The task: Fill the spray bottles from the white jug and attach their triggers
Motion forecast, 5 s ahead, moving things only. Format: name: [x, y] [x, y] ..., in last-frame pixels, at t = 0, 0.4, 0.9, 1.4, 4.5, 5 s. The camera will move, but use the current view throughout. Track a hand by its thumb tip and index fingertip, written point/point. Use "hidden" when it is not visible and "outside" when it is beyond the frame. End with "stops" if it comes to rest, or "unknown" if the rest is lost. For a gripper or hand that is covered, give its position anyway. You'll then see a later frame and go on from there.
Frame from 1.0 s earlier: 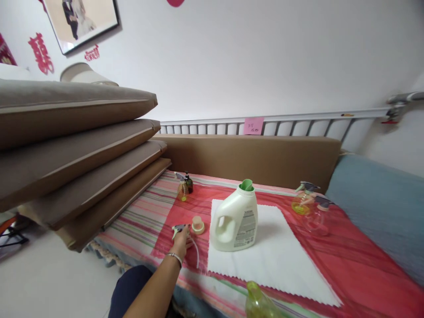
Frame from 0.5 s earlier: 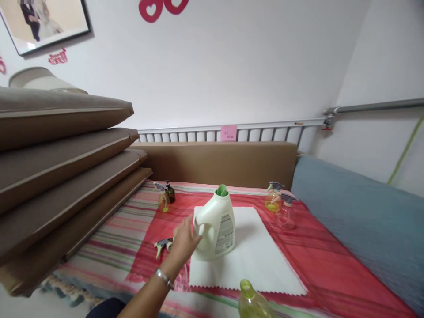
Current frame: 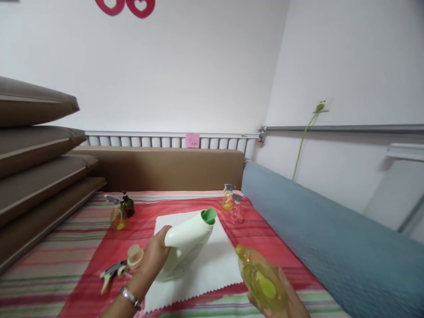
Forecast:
white jug with green spout: [187, 245] [194, 245] [196, 246] [197, 244] [172, 242] [172, 242]
yellow translucent spray bottle: hidden [265, 240] [260, 233] [252, 221] hidden outside
grey and pale yellow spray trigger: [113, 272] [113, 272] [113, 272] [113, 272] [88, 254] [93, 256]
left hand: [170, 242]/[175, 236] [180, 243]/[187, 236] [182, 242]/[189, 238] [183, 240]/[191, 236] [93, 255]/[97, 258] [98, 260]/[104, 261]

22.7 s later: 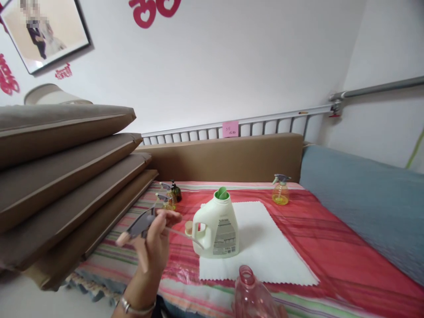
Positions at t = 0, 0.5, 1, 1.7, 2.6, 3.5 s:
white jug with green spout: [218, 227] [218, 227] [225, 227] [230, 225] [230, 227] [223, 227]
pink translucent spray bottle: hidden hidden [286, 205] [286, 193] [282, 185] [232, 178]
grey and pink spray trigger: [141, 227] [194, 217] [207, 218] [216, 217] [216, 219] [206, 224]
left hand: [167, 213]/[171, 215] [205, 213]/[204, 208] [212, 218]/[212, 207] [220, 217]/[223, 205] [215, 224]/[220, 206] [210, 216]/[213, 209]

